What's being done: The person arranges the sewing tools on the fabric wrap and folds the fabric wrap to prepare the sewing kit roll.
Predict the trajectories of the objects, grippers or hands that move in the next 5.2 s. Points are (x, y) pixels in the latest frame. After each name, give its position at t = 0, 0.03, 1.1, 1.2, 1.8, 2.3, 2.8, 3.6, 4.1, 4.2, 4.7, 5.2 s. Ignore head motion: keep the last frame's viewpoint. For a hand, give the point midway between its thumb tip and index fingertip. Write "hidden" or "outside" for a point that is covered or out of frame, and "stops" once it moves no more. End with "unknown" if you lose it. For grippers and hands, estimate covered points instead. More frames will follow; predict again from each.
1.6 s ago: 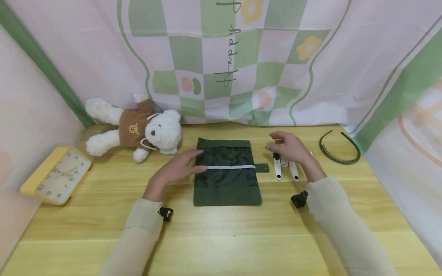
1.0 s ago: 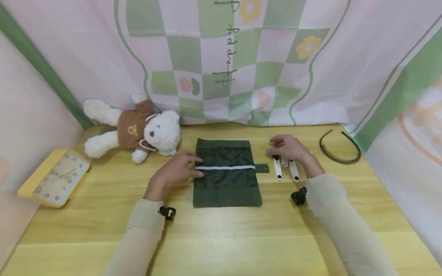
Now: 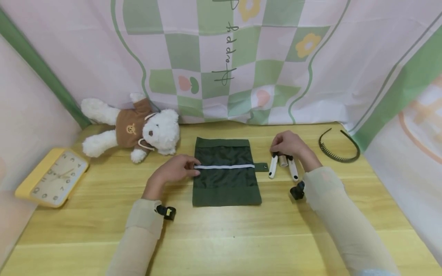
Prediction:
white thread snips with black cap: (274, 165) (273, 165) (266, 150) (265, 150) (247, 149) (236, 151) (227, 151) (218, 151) (213, 151) (212, 151) (207, 156) (206, 160)
right hand: (280, 149) (280, 149) (275, 129) (273, 129) (261, 129) (251, 132) (243, 133) (236, 134) (231, 134) (231, 135) (224, 140) (223, 145)

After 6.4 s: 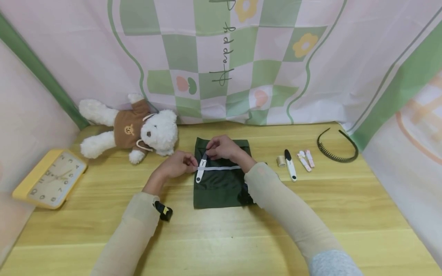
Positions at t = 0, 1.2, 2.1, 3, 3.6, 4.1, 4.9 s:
left hand: (205, 168) (206, 168) (207, 167) (214, 160) (220, 163) (220, 168) (219, 169)
right hand: (215, 151) (215, 155) (227, 143) (258, 143) (276, 148) (281, 155) (285, 163)

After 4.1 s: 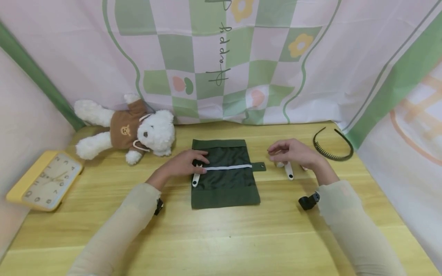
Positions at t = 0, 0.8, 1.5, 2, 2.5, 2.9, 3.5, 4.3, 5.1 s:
beige thread spool: (279, 163) (274, 162) (266, 156) (256, 155) (247, 155) (241, 157) (232, 156) (221, 156) (211, 159)
right hand: (278, 154) (282, 162) (275, 156) (265, 154) (257, 155) (251, 157) (242, 156) (230, 156) (220, 159)

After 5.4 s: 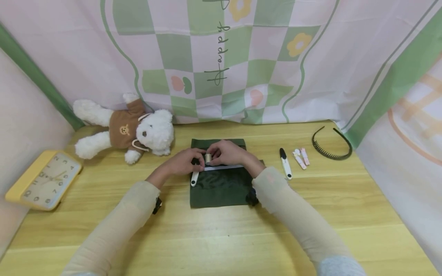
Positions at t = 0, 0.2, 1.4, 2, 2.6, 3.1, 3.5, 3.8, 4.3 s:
beige thread spool: (208, 159) (207, 159) (207, 161) (207, 162) (207, 164) (207, 165) (206, 169) stops

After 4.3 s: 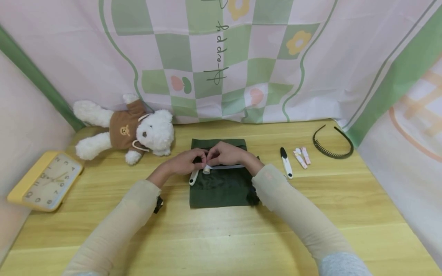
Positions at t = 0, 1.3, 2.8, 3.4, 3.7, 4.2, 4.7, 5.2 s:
white thread snips with black cap: (286, 163) (286, 163) (287, 164) (280, 160) (278, 160) (273, 157) (267, 149) (265, 143)
left hand: (214, 165) (225, 164) (225, 168) stops
right hand: (216, 163) (252, 147) (289, 147) (292, 150) (290, 151) (288, 153) (289, 149) (287, 140)

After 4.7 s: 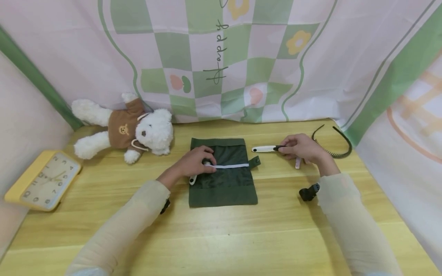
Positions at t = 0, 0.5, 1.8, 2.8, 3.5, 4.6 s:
white thread snips with black cap: (267, 149) (265, 142) (243, 144) (229, 155) (226, 157) (222, 155)
right hand: (289, 149) (286, 139) (264, 139) (250, 146) (242, 146) (234, 142)

